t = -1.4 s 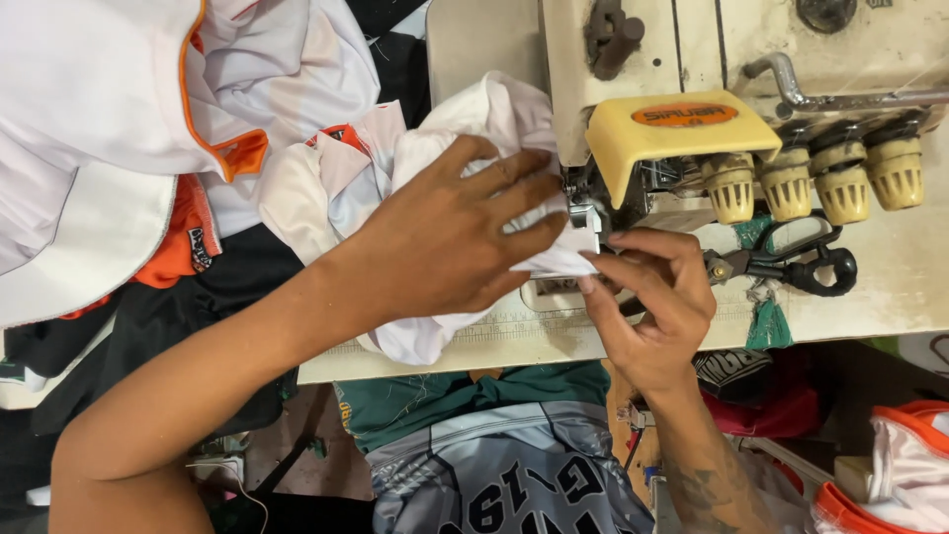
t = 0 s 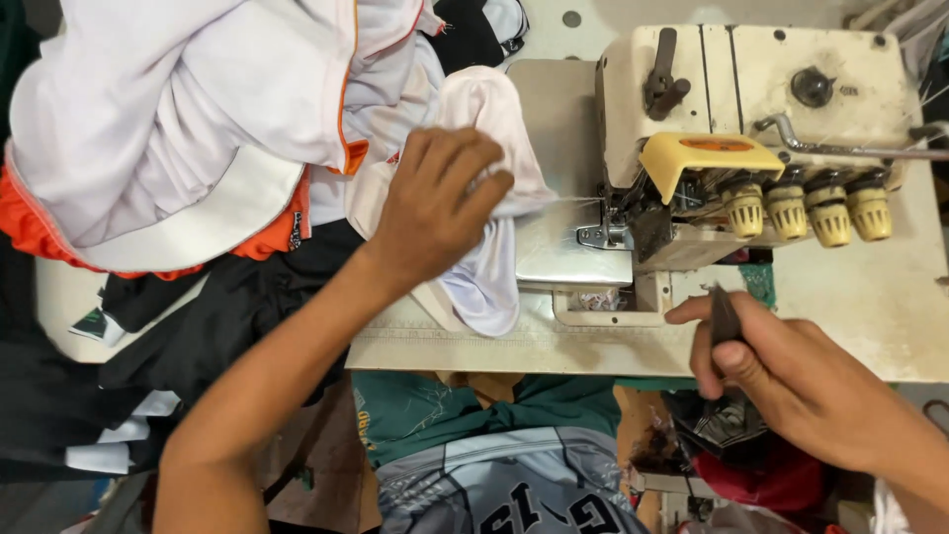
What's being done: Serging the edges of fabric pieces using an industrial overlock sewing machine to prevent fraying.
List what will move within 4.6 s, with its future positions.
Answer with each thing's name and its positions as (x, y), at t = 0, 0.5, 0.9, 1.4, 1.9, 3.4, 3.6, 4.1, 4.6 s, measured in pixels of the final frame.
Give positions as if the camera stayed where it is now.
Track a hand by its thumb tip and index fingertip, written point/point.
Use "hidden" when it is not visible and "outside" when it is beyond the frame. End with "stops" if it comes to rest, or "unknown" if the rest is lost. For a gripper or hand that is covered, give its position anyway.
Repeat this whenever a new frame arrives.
small white fabric piece: (467, 193) (482, 201) (484, 203) (444, 206) (436, 237) (442, 261) stops
black tailor scissors: (725, 329) (614, 255) (600, 242) (674, 405) (715, 440) (703, 413) (709, 412) (712, 411) (709, 431)
left hand: (481, 167)/(501, 173) (516, 219)/(519, 239) (521, 241)/(527, 257) (378, 133)/(372, 133) (363, 197)/(362, 175) (496, 225)/(488, 227) (494, 224)/(487, 226) (497, 222)/(487, 226) (555, 261)/(572, 247)
right hand: (716, 343)/(705, 368) (601, 287)/(634, 289) (584, 269)/(609, 268) (674, 337)/(639, 326) (827, 378)/(780, 420) (789, 362)/(763, 402) (787, 361)/(764, 392) (785, 360)/(760, 398) (790, 368)/(761, 394)

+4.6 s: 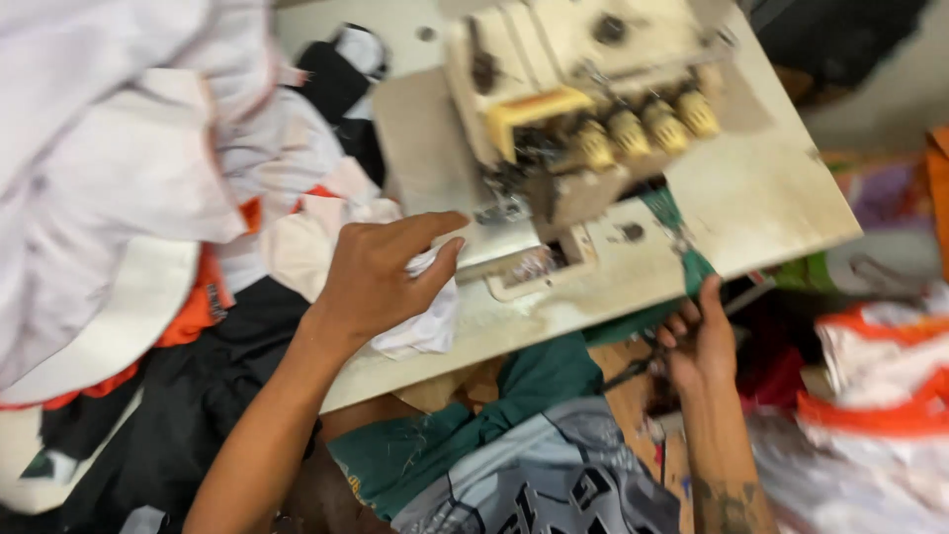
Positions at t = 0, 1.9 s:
black tailor scissors: (664, 353) (545, 420)
right hand: (712, 273)/(699, 305) (498, 373)/(496, 367)

